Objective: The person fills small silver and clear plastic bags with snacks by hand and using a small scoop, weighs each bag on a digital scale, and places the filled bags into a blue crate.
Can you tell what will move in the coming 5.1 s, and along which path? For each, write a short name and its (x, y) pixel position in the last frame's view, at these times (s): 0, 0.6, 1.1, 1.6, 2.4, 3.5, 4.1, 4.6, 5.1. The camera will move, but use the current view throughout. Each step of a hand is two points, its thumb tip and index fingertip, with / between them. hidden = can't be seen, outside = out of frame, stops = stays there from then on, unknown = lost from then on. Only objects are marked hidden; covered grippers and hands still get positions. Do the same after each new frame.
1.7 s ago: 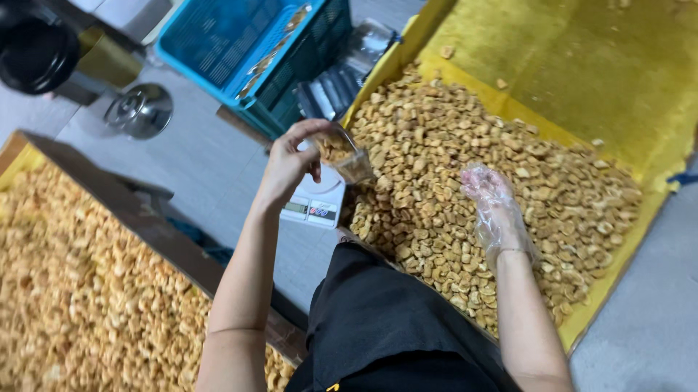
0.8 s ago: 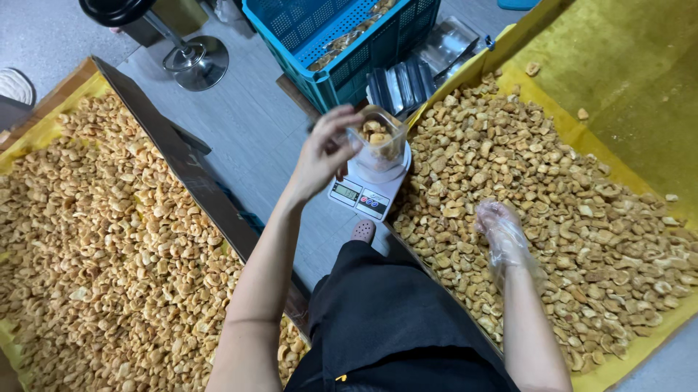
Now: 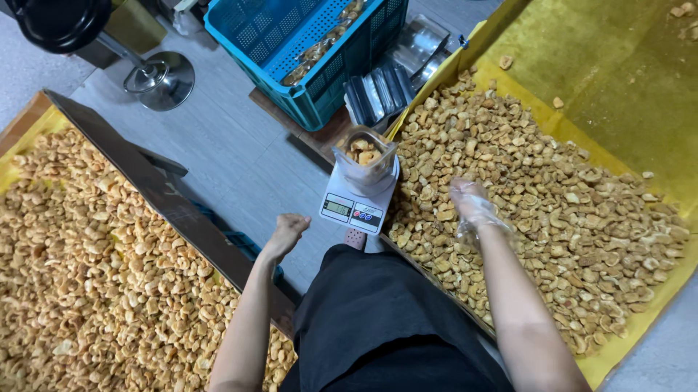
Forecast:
silver and clear plastic pouch: (364, 161) (364, 161) (376, 153) (374, 153) (370, 154) (430, 99) (501, 39) (533, 35) (513, 72)
left hand: (312, 217)/(306, 230) (312, 173)/(313, 158) (360, 144)/(362, 133) (350, 155)/(364, 129) (366, 154)/(363, 131) (417, 57)/(397, 59) (506, 128)/(490, 48) (541, 122)/(509, 17) (500, 146)/(493, 83)
right hand: (452, 191)/(449, 195) (442, 190)/(442, 187) (439, 149)/(436, 135) (384, 137)/(365, 119) (417, 141)/(407, 126) (444, 173)/(445, 165) (537, 138)/(519, 112) (543, 143)/(528, 115) (533, 158)/(514, 133)

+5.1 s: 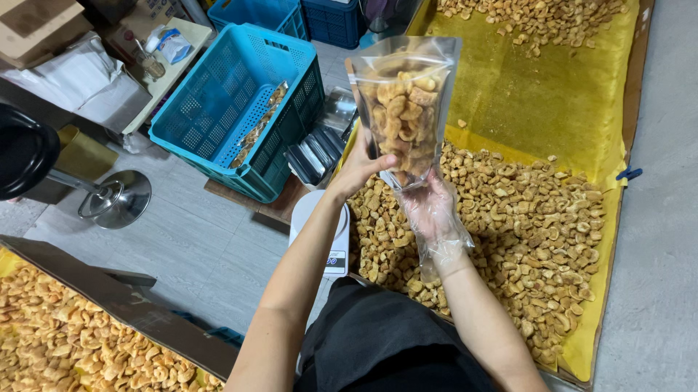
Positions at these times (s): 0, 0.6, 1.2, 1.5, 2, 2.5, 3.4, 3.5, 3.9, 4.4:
silver and clear plastic pouch: (405, 112) (385, 107) (390, 125) (386, 149) (395, 155) (411, 159) (421, 168) (418, 164) (328, 164) (313, 203)
left hand: (402, 165)/(386, 122) (400, 153)/(350, 99) (396, 171)/(364, 111) (392, 186)/(354, 132) (393, 195)/(353, 141) (409, 204)/(377, 140) (424, 209)/(398, 143) (422, 206)/(395, 145) (345, 198)/(317, 158) (324, 229)/(295, 203)
right hand: (431, 168)/(412, 154) (421, 165)/(406, 150) (414, 185)/(399, 182) (415, 252)/(422, 242) (455, 194)/(450, 191) (452, 136)/(438, 120) (434, 151)/(418, 134) (451, 139)/(433, 128) (458, 178)/(457, 163) (428, 237)/(425, 227)

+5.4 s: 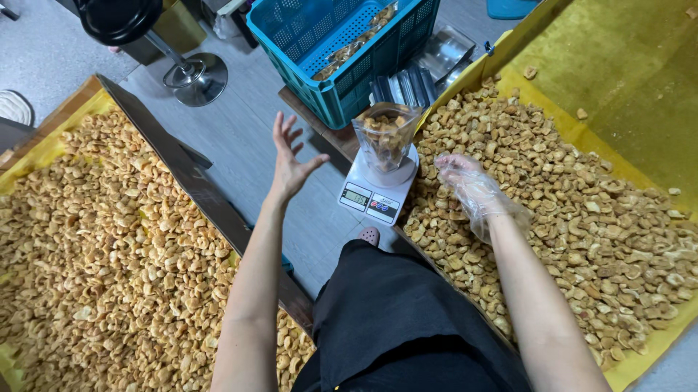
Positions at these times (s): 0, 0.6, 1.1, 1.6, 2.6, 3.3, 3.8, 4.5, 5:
silver and clear plastic pouch: (385, 142) (388, 142) (391, 142) (390, 146) (413, 205) (404, 231) (412, 229) (415, 176) outside
left hand: (330, 160)/(278, 112) (385, 151)/(391, 116) (382, 147)/(367, 93) (379, 147)/(372, 98) (426, 147)/(413, 140) (443, 173)/(448, 164) (389, 180)/(382, 177) (408, 129)/(415, 135) outside
right hand: (441, 174)/(439, 164) (439, 186)/(437, 174) (396, 123)/(385, 114) (397, 131)/(395, 123) (437, 144)/(438, 138) (445, 176)/(442, 165) (451, 176)/(445, 168) (445, 125)/(436, 123) outside

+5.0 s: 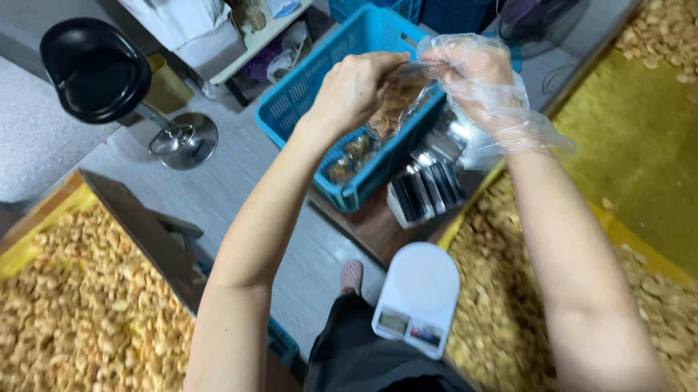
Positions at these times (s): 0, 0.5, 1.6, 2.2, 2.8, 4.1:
silver and clear plastic pouch: (399, 100) (352, 69) (411, 105) (411, 97) stops
silver and clear plastic pouch: hidden hidden hidden (406, 188) (416, 202) (550, 303)
left hand: (384, 87)/(402, 57) (349, 61)/(356, 45) (413, 97)/(409, 87) (389, 195)/(384, 186) (378, 215)/(385, 216) (534, 330)/(546, 333)
right hand: (436, 68)/(428, 54) (373, 51)/(358, 43) (418, 86)/(412, 76) (434, 168)/(428, 167) (431, 230)/(428, 222) (548, 337)/(542, 336)

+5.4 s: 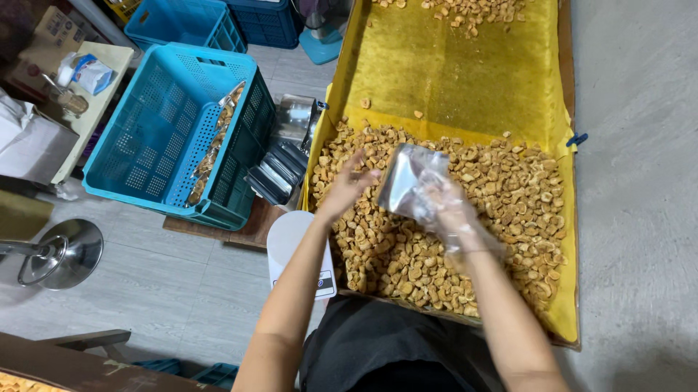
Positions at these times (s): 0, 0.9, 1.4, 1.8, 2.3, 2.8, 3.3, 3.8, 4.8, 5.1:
silver and clear plastic pouch: (414, 185) (400, 187) (416, 179) (419, 181) (397, 182) (364, 173) (345, 181) (394, 192) (425, 194) (394, 188)
handful of golden snacks: hidden hidden hidden hidden hidden hidden (381, 227) (442, 179) hidden hidden
left hand: (378, 174)/(358, 149) (361, 172)/(361, 179) (357, 167)/(361, 173) (360, 171)/(367, 177) (377, 181)/(390, 176) (348, 186)/(370, 158) (330, 194)/(347, 163) (385, 209)/(389, 175) (422, 195)/(418, 165) (391, 187)/(383, 158)
right hand: (427, 188)/(427, 177) (441, 198)/(437, 193) (458, 181)/(457, 178) (461, 181)/(460, 177) (398, 186)/(398, 168) (352, 254)/(348, 221) (387, 250)/(363, 231) (451, 167)/(446, 154) (491, 157)/(482, 158) (399, 256)/(410, 216)

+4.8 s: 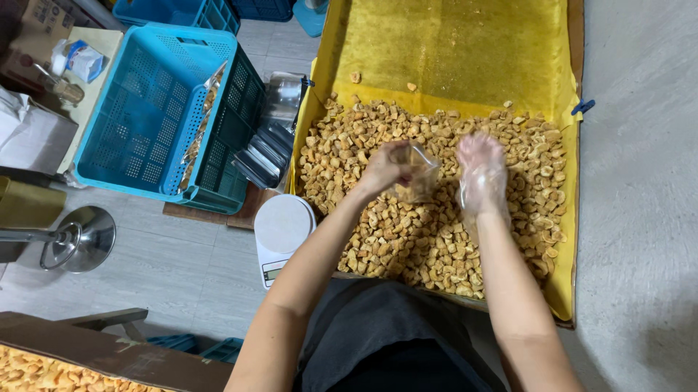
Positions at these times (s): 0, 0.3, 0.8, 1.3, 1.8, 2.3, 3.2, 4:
silver and clear plastic pouch: (416, 174) (384, 168) (373, 163) (409, 170) (416, 165) (397, 166) (394, 165) (409, 176)
handful of golden snacks: hidden hidden (417, 221) (440, 141) (418, 150) hidden hidden hidden
handful of golden snacks: hidden hidden hidden hidden hidden hidden (433, 220) (430, 130)
left hand: (410, 175)/(408, 144) (378, 168)/(372, 137) (366, 160)/(358, 132) (400, 183)/(401, 143) (412, 176)/(408, 139) (390, 167)/(392, 135) (387, 175)/(389, 138) (404, 173)/(410, 142)
right hand: (482, 134)/(472, 135) (392, 237)/(404, 197) (416, 243)/(408, 228) (444, 132)/(455, 106) (424, 123)/(428, 120) (430, 254)/(452, 214) (431, 214)/(430, 207) (439, 122)/(443, 111)

